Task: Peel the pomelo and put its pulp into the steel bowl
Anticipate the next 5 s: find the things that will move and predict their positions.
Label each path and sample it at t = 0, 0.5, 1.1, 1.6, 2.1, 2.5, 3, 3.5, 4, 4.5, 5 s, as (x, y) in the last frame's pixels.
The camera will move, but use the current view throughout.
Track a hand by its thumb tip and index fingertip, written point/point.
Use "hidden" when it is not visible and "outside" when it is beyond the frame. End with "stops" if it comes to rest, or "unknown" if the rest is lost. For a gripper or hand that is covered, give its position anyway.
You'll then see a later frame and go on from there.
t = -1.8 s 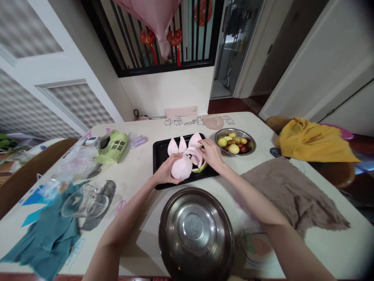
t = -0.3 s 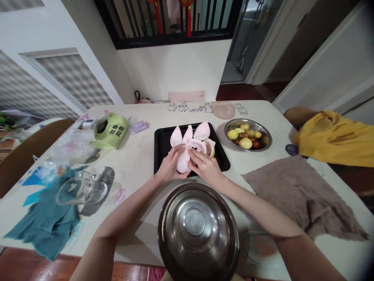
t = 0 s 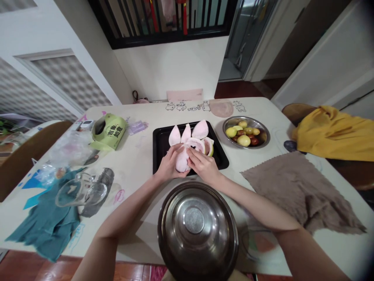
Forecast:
left hand: (189, 169)/(185, 148) (189, 171)/(187, 150) (190, 172)/(186, 149) (189, 172)/(187, 150) (191, 172)/(188, 149) (188, 172)/(189, 151) (181, 175)/(184, 155) (178, 171)/(183, 151) (187, 170)/(186, 152) stops
right hand: (190, 158)/(184, 150) (191, 160)/(183, 151) (191, 158)/(184, 152) (193, 154)/(187, 152) (193, 155)/(186, 149) (192, 154)/(187, 152) (196, 149)/(189, 146) (195, 150)/(187, 146) (189, 158)/(184, 150) stops

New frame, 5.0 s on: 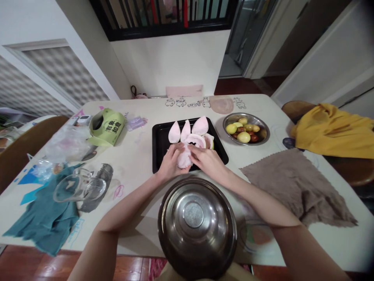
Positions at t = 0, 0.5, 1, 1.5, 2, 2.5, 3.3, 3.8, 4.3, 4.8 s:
peeled pale pink pomelo: (184, 158) (185, 159) (186, 157) (185, 157) (181, 152) (181, 153) (181, 153) (182, 152) (177, 149) (178, 151)
left hand: (189, 165)/(186, 150) (189, 164)/(187, 150) (189, 164)/(186, 150) (186, 165)/(186, 150) (180, 162)/(183, 144) (188, 162)/(185, 146) (186, 163)/(185, 143) (186, 160)/(188, 145) (176, 155)/(177, 139) (183, 157)/(178, 142)
right hand: (190, 155)/(186, 148) (192, 153)/(186, 147) (192, 151)/(187, 147) (194, 147)/(189, 145) (189, 154)/(185, 148) (191, 149)/(186, 150) (188, 153)/(186, 150) (197, 146)/(194, 147) (194, 148)/(186, 144) (187, 150)/(183, 142)

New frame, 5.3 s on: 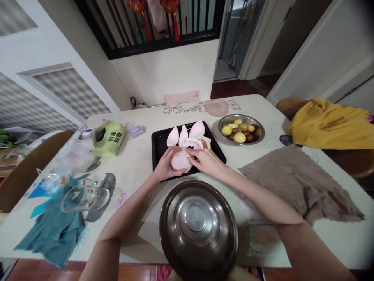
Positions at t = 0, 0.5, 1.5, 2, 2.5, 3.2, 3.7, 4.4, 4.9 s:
right hand: (188, 158)/(182, 150) (188, 159)/(181, 152) (189, 158)/(182, 153) (189, 155)/(184, 153) (191, 156)/(185, 153) (189, 163)/(178, 157) (190, 162)/(182, 155) (194, 151)/(190, 149) (199, 147)/(194, 142)

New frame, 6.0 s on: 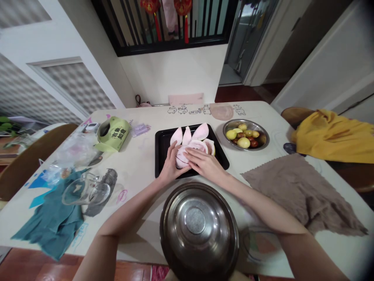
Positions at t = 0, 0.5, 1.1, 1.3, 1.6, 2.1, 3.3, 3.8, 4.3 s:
left hand: (191, 166)/(183, 147) (191, 167)/(185, 147) (192, 167)/(186, 148) (193, 166)/(187, 147) (192, 168)/(187, 147) (191, 167)/(186, 145) (187, 169)/(183, 148) (183, 170)/(188, 158) (184, 159)/(182, 146)
right hand: (189, 162)/(182, 155) (190, 162)/(182, 157) (192, 162)/(184, 159) (192, 159)/(186, 156) (193, 157)/(187, 154) (195, 156)/(186, 154) (190, 166)/(187, 152) (192, 156)/(187, 147) (187, 159)/(185, 151)

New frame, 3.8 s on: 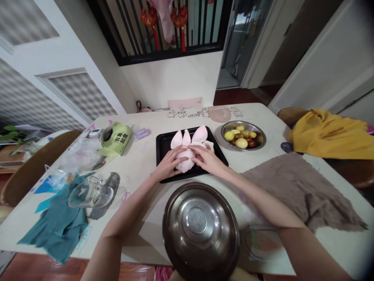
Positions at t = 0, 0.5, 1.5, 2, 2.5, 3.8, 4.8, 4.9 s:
left hand: (184, 172)/(188, 159) (184, 160)/(182, 148) (189, 171)/(189, 152) (188, 171)/(188, 154) (187, 167)/(188, 153) (189, 171)/(184, 151) (189, 173)/(189, 152) (188, 168)/(187, 150)
right hand: (191, 158)/(187, 149) (187, 161)/(185, 152) (189, 171)/(185, 152) (188, 172)/(184, 154) (189, 170)/(185, 154) stops

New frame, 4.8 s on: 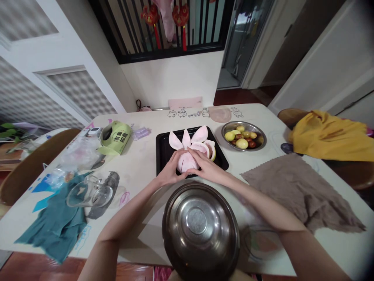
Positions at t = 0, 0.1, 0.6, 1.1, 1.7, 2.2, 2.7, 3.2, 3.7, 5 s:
left hand: (190, 173)/(189, 152) (188, 168)/(188, 149) (188, 166)/(189, 154) (190, 164)/(192, 155) (187, 160)/(185, 154) (187, 165)/(184, 153) (185, 161)/(183, 150) (188, 163)/(184, 152) (187, 163)/(184, 152) (182, 163)/(179, 153)
right hand: (187, 171)/(185, 147) (188, 168)/(186, 147) (189, 165)/(188, 152) (190, 162)/(187, 152) (187, 165)/(186, 157) (186, 162)/(183, 155) (185, 159)/(186, 155) (185, 164)/(186, 158) (183, 163)/(184, 153) (179, 164)/(180, 152)

